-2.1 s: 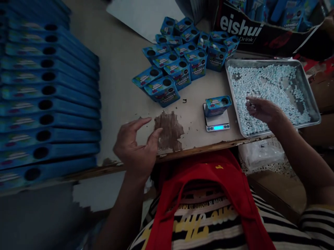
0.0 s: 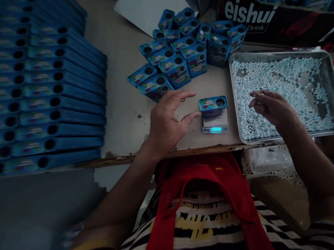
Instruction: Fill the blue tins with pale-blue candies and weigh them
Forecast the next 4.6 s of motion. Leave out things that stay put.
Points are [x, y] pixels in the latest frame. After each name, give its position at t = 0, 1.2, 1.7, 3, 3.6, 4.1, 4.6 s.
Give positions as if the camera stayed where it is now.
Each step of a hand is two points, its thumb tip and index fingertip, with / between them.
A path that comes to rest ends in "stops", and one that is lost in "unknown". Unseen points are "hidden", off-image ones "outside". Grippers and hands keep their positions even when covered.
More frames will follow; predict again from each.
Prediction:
blue candy tin: [213, 106] [161, 81] outside hidden hidden hidden hidden
blue candy tin: [156, 87] hidden [164, 89] [217, 109] [217, 109] [217, 109] [222, 106]
left hand: [199, 112]/[195, 93] [171, 89]/[167, 67] outside [164, 121]/[167, 113] [180, 117]/[184, 109] [202, 122]/[199, 100] [219, 111]/[223, 101]
right hand: [251, 92]/[252, 96] [219, 77]/[220, 78] [178, 89]/[178, 86] [272, 101]/[276, 96] [238, 102]/[242, 98] [240, 99]/[238, 99] [245, 92]/[243, 90]

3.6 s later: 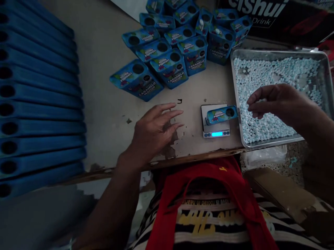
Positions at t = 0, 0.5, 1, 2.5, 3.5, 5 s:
left hand: [179, 122]/[184, 113] [203, 127]/[201, 105] [223, 116]/[227, 106] [187, 121]/[178, 105] [199, 124]/[189, 107] [183, 124]/[180, 113]
right hand: [245, 110]/[248, 105] [247, 107]/[245, 106] [253, 99]/[249, 95] [239, 112]/[228, 110] [245, 112]/[243, 110] [229, 109]/[232, 105]

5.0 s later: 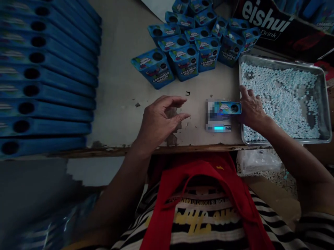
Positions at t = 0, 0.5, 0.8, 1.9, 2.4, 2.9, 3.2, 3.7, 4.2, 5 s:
blue candy tin: [228, 109] [228, 109] [229, 109] [227, 92] outside hidden hidden hidden hidden hidden
blue candy tin: [153, 68] [153, 68] [153, 68] [153, 68] [153, 68] [153, 68] [155, 71] [222, 107] stops
left hand: [189, 113]/[187, 103] [202, 118]/[198, 100] [227, 113]/[229, 102] [223, 99]/[217, 85] outside outside [163, 79]/[149, 68] [221, 113]/[227, 95] [179, 110]/[181, 98] [217, 116]/[213, 93]
right hand: [232, 108]/[234, 105] [239, 99]/[238, 100] [256, 108]/[259, 99] [257, 107]/[257, 102] unknown

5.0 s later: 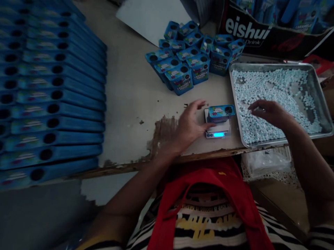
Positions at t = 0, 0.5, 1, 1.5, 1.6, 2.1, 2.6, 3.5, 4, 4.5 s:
blue candy tin: [221, 113] outside outside hidden hidden hidden hidden hidden hidden hidden
blue candy tin: [180, 79] [180, 79] [182, 82] [221, 105] [220, 112] stops
left hand: [216, 123]/[210, 103] outside outside unknown
right hand: [249, 114]/[249, 111] [211, 90]/[207, 83] [193, 85]/[193, 88] [227, 107]/[225, 111] [227, 114]/[225, 118] [250, 127]/[254, 109] [259, 117]/[259, 116] [246, 110]/[247, 109] [226, 111]/[225, 106] [263, 83]/[264, 86]

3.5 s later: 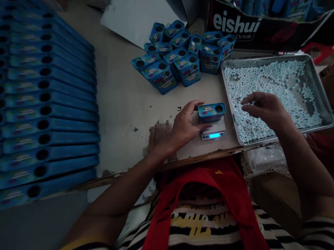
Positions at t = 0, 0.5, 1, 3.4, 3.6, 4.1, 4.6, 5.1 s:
blue candy tin: [146, 62] [146, 62] [146, 62] [146, 62] [146, 62] [139, 99] [146, 112] [214, 117]
left hand: [212, 124]/[203, 103] [194, 122]/[187, 105] [203, 117]/[197, 96] unknown
right hand: [238, 108]/[240, 107] [216, 111]/[216, 106] [255, 78]/[257, 81] unknown

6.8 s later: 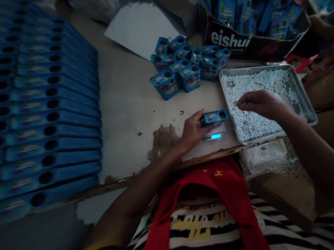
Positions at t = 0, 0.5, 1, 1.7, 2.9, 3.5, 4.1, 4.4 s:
blue candy tin: [215, 117] [245, 94] [241, 97] [214, 116] stops
left hand: [213, 123]/[209, 114] [239, 96]/[243, 98] [234, 101]/[230, 92] [190, 129]/[182, 113] [197, 130]/[190, 113] [196, 129]/[191, 116] [204, 126]/[197, 109] [208, 124]/[204, 106]
right hand: [235, 111]/[236, 107] [244, 98]/[240, 101] [238, 104]/[238, 102] [232, 112]/[233, 109] [220, 102]/[228, 107] [241, 100]/[242, 94] [238, 102]/[236, 98] [235, 97]/[238, 98]

